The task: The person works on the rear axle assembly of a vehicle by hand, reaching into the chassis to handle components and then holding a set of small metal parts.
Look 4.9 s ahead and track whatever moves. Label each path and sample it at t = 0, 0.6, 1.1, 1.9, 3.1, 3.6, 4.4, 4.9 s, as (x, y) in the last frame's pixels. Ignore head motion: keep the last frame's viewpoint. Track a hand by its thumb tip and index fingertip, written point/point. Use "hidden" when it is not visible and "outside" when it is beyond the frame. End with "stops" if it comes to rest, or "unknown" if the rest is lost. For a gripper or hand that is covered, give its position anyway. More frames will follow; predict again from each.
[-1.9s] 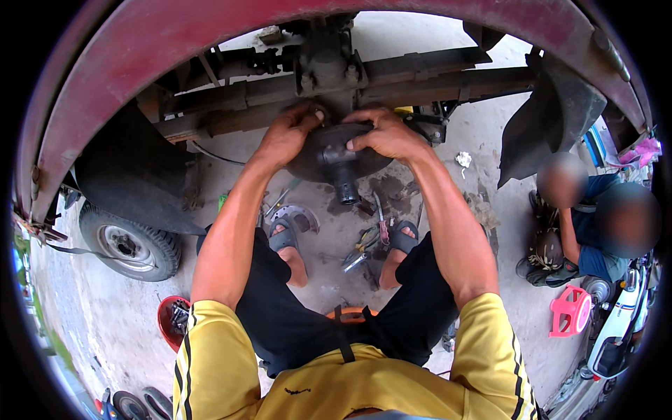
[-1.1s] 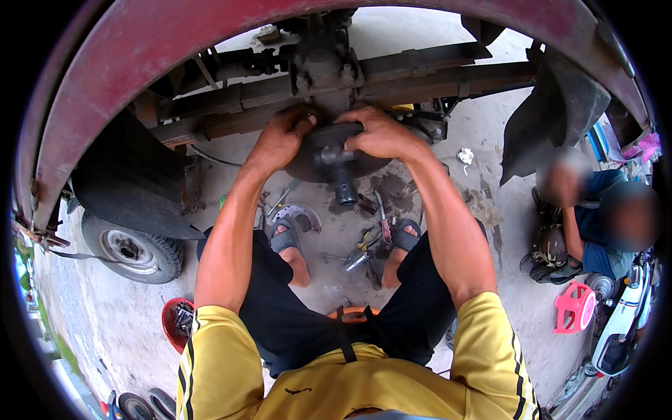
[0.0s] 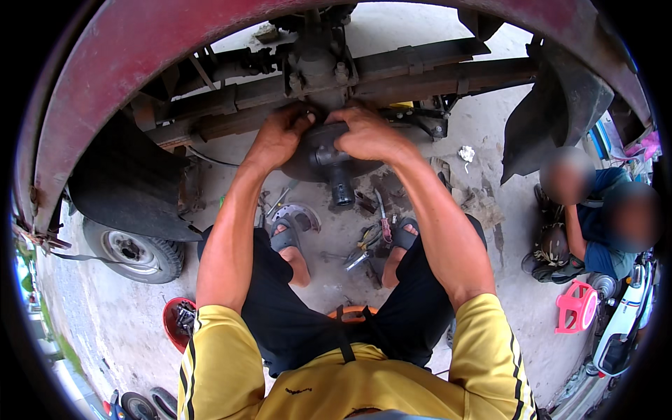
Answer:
left hand: (311, 117)/(312, 117) (308, 118)/(308, 117) (307, 120)/(306, 120) (313, 118)/(318, 121) (318, 116)/(319, 117) (317, 113)/(319, 113) (325, 117)/(319, 117) (325, 121)/(324, 121)
right hand: (341, 142)/(332, 123) (340, 144)/(333, 127) (339, 142)/(337, 126) (347, 141)/(337, 125) (350, 140)/(353, 121) (353, 146)/(359, 119) stops

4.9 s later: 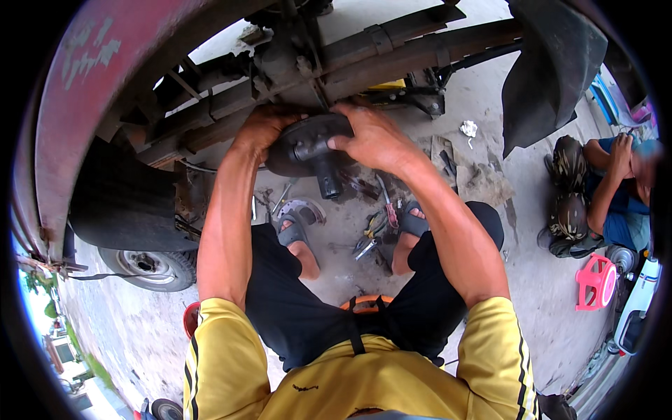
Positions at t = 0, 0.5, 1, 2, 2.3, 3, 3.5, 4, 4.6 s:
small silver bolt: hidden hidden (285, 113) (300, 131) (301, 134) hidden hidden hidden hidden
left hand: (304, 115)/(306, 115) (302, 115)/(302, 113) (278, 115)/(284, 102) (294, 143)/(293, 122) (296, 143)/(295, 123) (295, 247)/(298, 237) (323, 236)/(324, 232) (308, 205)/(305, 196) (283, 208)/(282, 203)
right hand: (335, 140)/(338, 109) (333, 138)/(337, 110) (334, 121)/(335, 103) (315, 130)/(316, 131) (312, 134)/(312, 143) (338, 112)/(335, 120) (347, 109)/(346, 120) (366, 124)/(366, 130) (372, 139)/(374, 140)

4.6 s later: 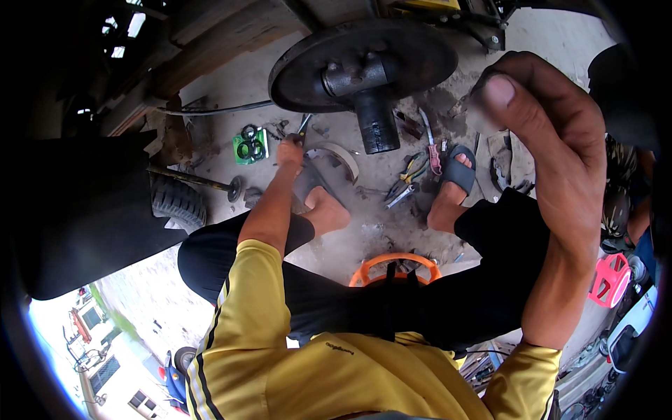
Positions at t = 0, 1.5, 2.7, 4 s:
left hand: (301, 141)/(300, 135) (301, 158)/(302, 150) outside (352, 149)/(349, 142)
right hand: (494, 88)/(481, 85) (468, 5)/outside (500, 23)/(476, 10) (592, 138)/(567, 100)

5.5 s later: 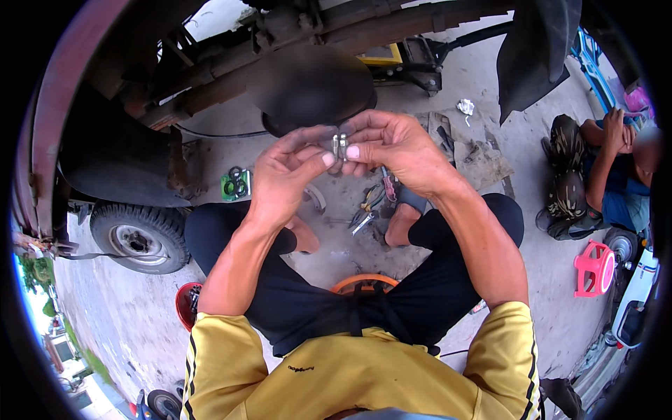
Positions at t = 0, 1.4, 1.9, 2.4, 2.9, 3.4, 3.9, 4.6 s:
small silver bolt: (343, 147) (337, 151) (331, 155) (328, 161) (328, 161) hidden hidden (328, 51)
small metal bolt: (336, 147) (329, 152) (325, 156) (322, 161) (317, 161) (298, 146) hidden hidden
left hand: (332, 159)/(331, 132) (320, 152)/(327, 138) (316, 155)/(322, 140) (316, 162)/(318, 143) (311, 168)/(312, 147) (304, 155)/(298, 139) (307, 125)/(302, 124) (299, 62)/(298, 80)
right hand: (350, 150)/(341, 137) (342, 146)/(338, 143) (336, 152)/(335, 147) (333, 157)/(332, 150) (336, 159)/(331, 152) (331, 153)/(330, 146) (313, 137)/(308, 122) (335, 44)/(333, 40)

